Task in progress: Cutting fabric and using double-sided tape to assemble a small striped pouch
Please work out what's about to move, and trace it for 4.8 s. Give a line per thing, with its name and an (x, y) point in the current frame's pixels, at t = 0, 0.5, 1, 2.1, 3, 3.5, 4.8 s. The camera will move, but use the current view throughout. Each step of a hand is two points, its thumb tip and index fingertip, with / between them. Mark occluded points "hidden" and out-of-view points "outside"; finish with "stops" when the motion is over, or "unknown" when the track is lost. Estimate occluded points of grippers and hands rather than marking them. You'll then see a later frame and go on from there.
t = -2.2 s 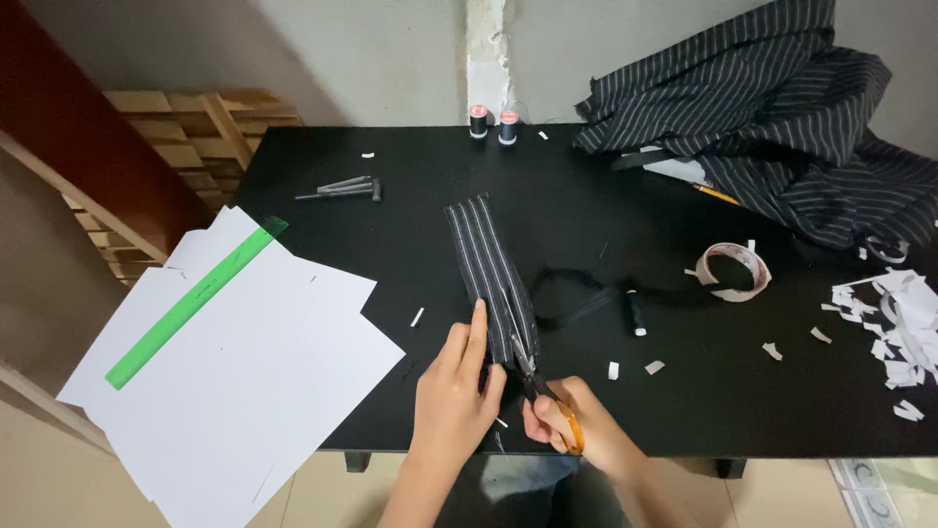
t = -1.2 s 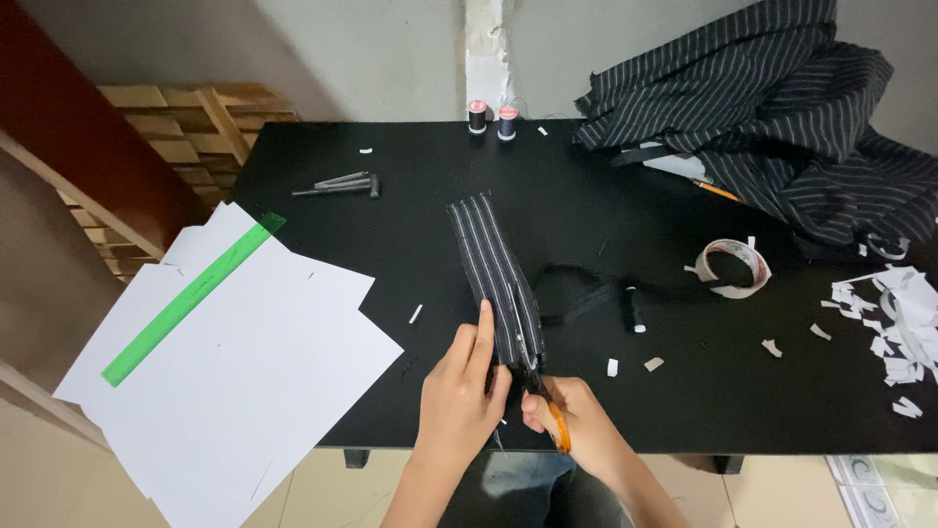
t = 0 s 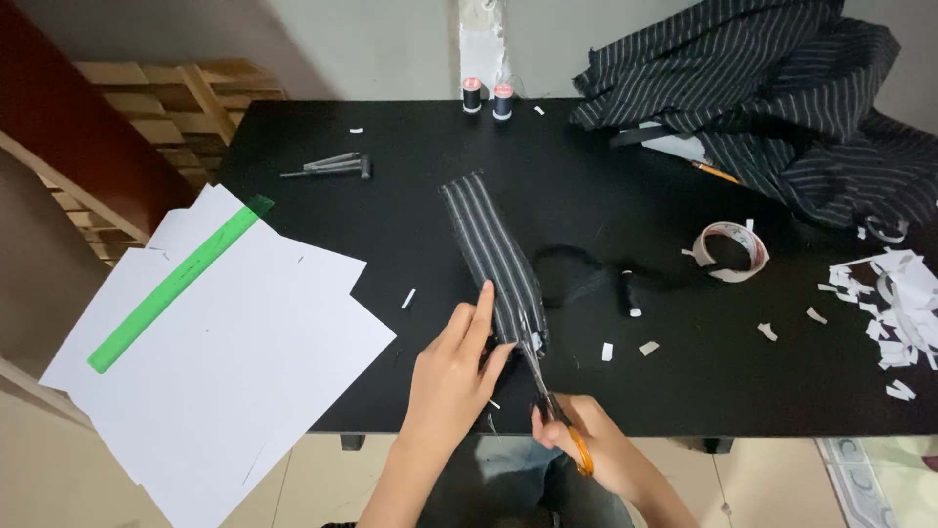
left hand: (509, 342)/(491, 286) (510, 345)/(497, 290) (509, 331)/(498, 285) (526, 337)/(517, 293) stops
right hand: (532, 417)/(545, 442) (540, 418)/(547, 428) (524, 446)/(551, 445) (543, 404)/(557, 429) (544, 409)/(554, 426) (547, 411)/(558, 429) (555, 419)/(543, 432)

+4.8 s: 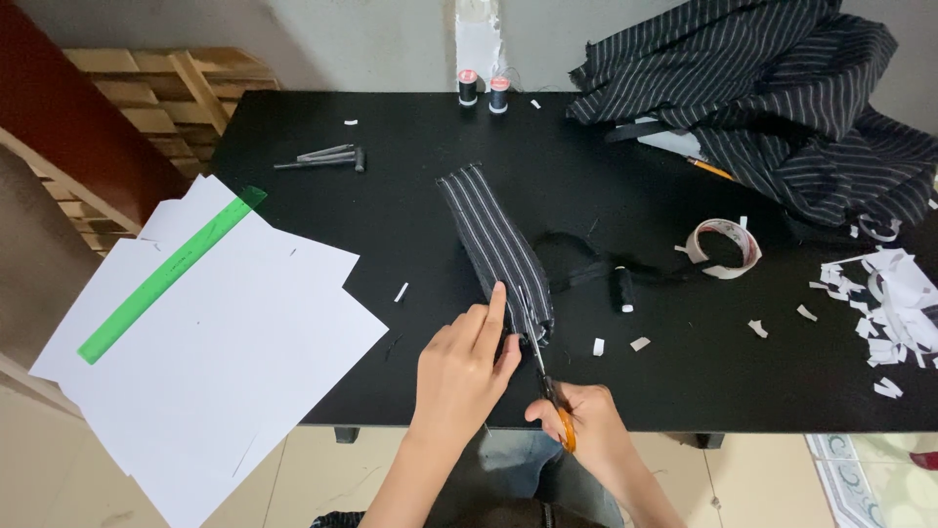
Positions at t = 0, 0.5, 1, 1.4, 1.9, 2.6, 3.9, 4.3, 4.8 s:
black striped fabric pouch: (495, 257) (494, 256) (503, 262) (502, 261) (503, 260) (495, 253) (539, 291) (542, 296) (546, 297)
orange-handled scissors: (544, 377) (541, 376) (539, 361) (537, 356) (537, 357) (611, 390) (562, 386) (562, 396) (562, 401)
left hand: (510, 332)/(502, 289) (504, 331)/(497, 289) (509, 339)/(507, 298) (508, 340)/(506, 297) (506, 337)/(504, 297) (449, 304)/(455, 281) (476, 344)/(482, 342) (474, 348)/(479, 352) (477, 348)/(482, 353)
right hand: (544, 412)/(532, 424) (538, 399)/(548, 433) (529, 381)/(542, 415) (525, 381)/(550, 413) (537, 397)/(541, 411) (665, 429)/(619, 468) (599, 402)/(611, 450) (574, 425)/(615, 461) (563, 438)/(614, 466)

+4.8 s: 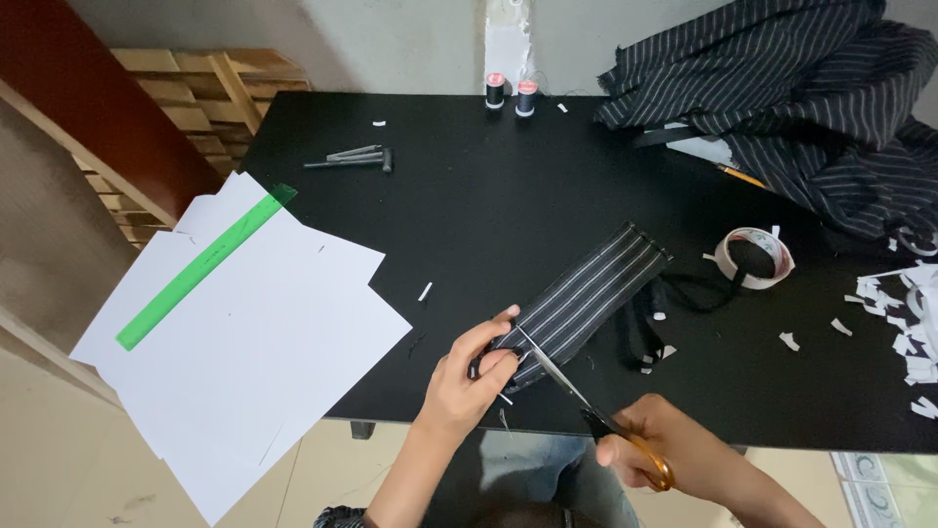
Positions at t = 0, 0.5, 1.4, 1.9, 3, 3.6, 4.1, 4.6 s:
black striped fabric pouch: (579, 305) (567, 303) (567, 303) (538, 264) (540, 285) stops
orange-handled scissors: (591, 411) (584, 400) (591, 399) (685, 417) (571, 384) stops
small striped fabric scrap: hidden (450, 301) (432, 309) stops
left hand: (507, 353)/(513, 359) (429, 312)/(444, 317) (506, 401)/(503, 270) (499, 353)/(487, 268) (496, 360)/(510, 295) (508, 358)/(510, 293) (500, 363)/(520, 298) (506, 356)/(520, 298)
right hand: (592, 449)/(643, 479) (612, 453)/(648, 459) (635, 414)/(637, 469) (742, 458)/(719, 513) (567, 403)/(579, 451) (565, 418)/(574, 458) (561, 417)/(585, 436) (556, 412)/(591, 440)

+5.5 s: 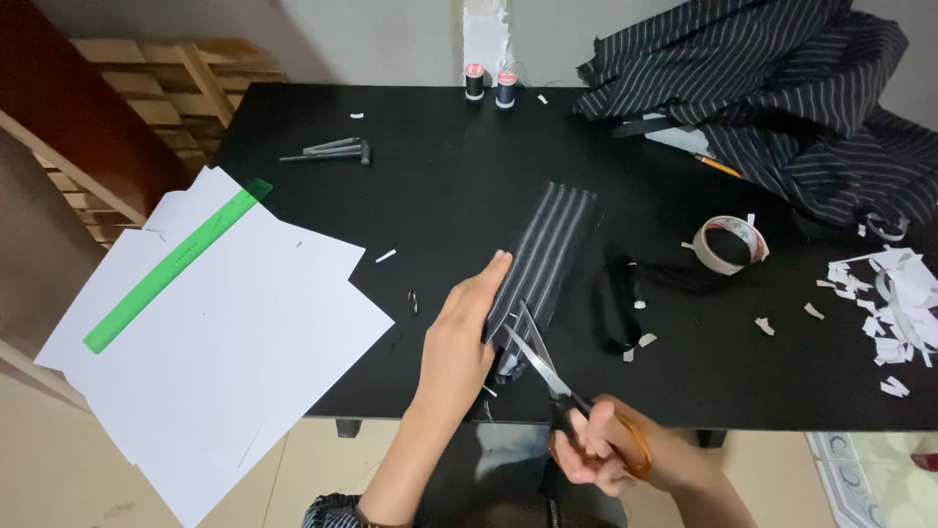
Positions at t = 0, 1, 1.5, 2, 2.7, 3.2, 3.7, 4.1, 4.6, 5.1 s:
black striped fabric pouch: (542, 274) (556, 292) (547, 295) (549, 298) (545, 303) (544, 303) (546, 304) (549, 301) (545, 292) (517, 230)
orange-handled scissors: (563, 393) (573, 398) (563, 419) (544, 426) (530, 412) (534, 408) (538, 408) (544, 403) (542, 444) (785, 341)
left hand: (469, 351)/(503, 260) (456, 330)/(446, 273) (510, 348)/(514, 354) (497, 351)/(501, 356) (495, 358)/(501, 358) (495, 347)/(500, 354) (503, 356)/(506, 358) (388, 295)/(401, 303) (448, 320)/(477, 277) (449, 299)/(457, 252)
right hand: (573, 440)/(622, 449) (567, 434)/(610, 465) (577, 466)/(578, 485) (548, 461)/(550, 483) (531, 463)/(560, 471) (541, 447)/(531, 462) (544, 447)/(535, 463) (548, 447)/(578, 475) (573, 482)/(557, 469) (750, 359)/(776, 397)

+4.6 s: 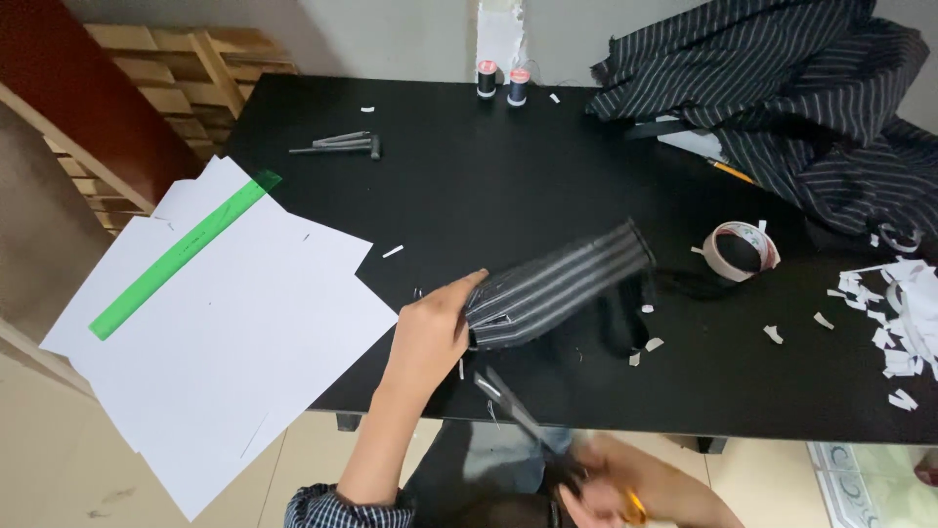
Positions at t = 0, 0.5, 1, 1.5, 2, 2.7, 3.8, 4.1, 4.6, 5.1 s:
black striped fabric pouch: (554, 290) (528, 228) (538, 234) (509, 277) (525, 288) (480, 204) (446, 216) (431, 224) stops
orange-handled scissors: (545, 443) (794, 348) (787, 350) stops
roll of double-sided tape: (740, 251) (740, 251) (740, 251) (740, 251) (740, 251) (740, 251) (740, 251) (741, 233) (747, 223) (703, 236)
left hand: (455, 316)/(485, 274) (457, 295)/(467, 248) (475, 307)/(475, 251) (469, 305)/(460, 241) (487, 308)/(485, 240) (466, 278)/(445, 212) (427, 261)/(389, 227) (403, 258)/(371, 234) (466, 261)/(445, 236) (685, 264)/(664, 251)
right hand: (576, 482)/(560, 469) (758, 365)/(783, 404) (696, 333)/(733, 290) (600, 258)/(584, 251) (556, 275)/(555, 251) (838, 275)/(830, 262) (776, 219)/(781, 216) (767, 241)/(768, 232) (767, 221)/(773, 220) (659, 238)/(662, 240)

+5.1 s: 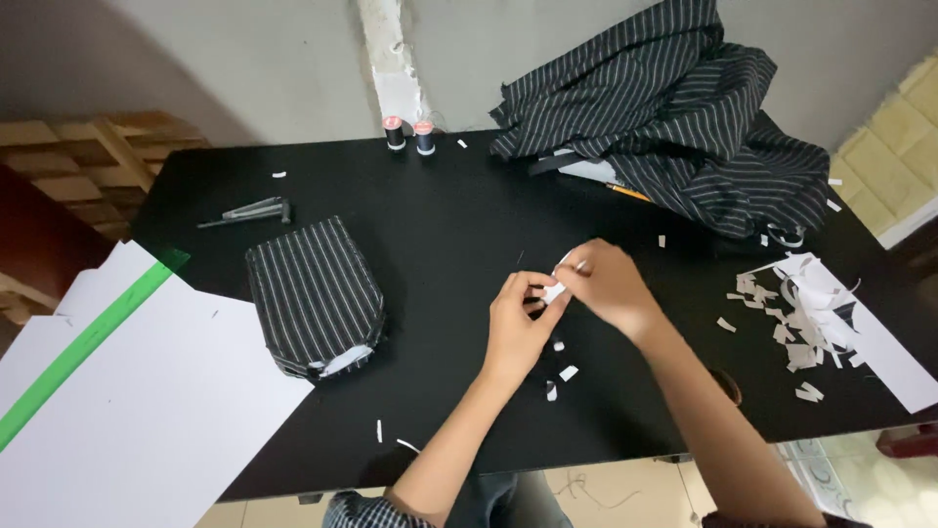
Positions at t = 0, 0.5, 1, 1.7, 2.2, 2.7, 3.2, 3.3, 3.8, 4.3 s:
orange-handled scissors: (718, 381) (718, 381) (677, 359) (596, 376) (581, 333) (582, 328) (578, 319) (581, 316) (571, 306) (559, 334)
roll of double-sided tape: (564, 274) (569, 275) (586, 282) (610, 281) (617, 289) (618, 282) (630, 278) (643, 267) stops
small white piece of tape: hidden hidden hidden hidden hidden hidden (559, 278) (557, 277) (520, 251) (538, 278)
left hand: (570, 297)/(551, 287) (541, 284)/(542, 281) (548, 282)/(554, 288) (558, 283)/(562, 288) (560, 283)/(563, 290) (564, 283)/(560, 285) (559, 281)/(558, 283) (556, 279)/(558, 284) (513, 260)/(518, 260) (530, 283)/(537, 286)
right hand: (554, 271)/(560, 272) (641, 309)/(649, 311) (687, 391)/(707, 375) (604, 384)/(619, 426) (579, 340)/(584, 392) (583, 328)/(583, 381) (588, 316)/(581, 369) (599, 308)/(589, 362) (565, 304)/(586, 358) (543, 355)/(560, 377)

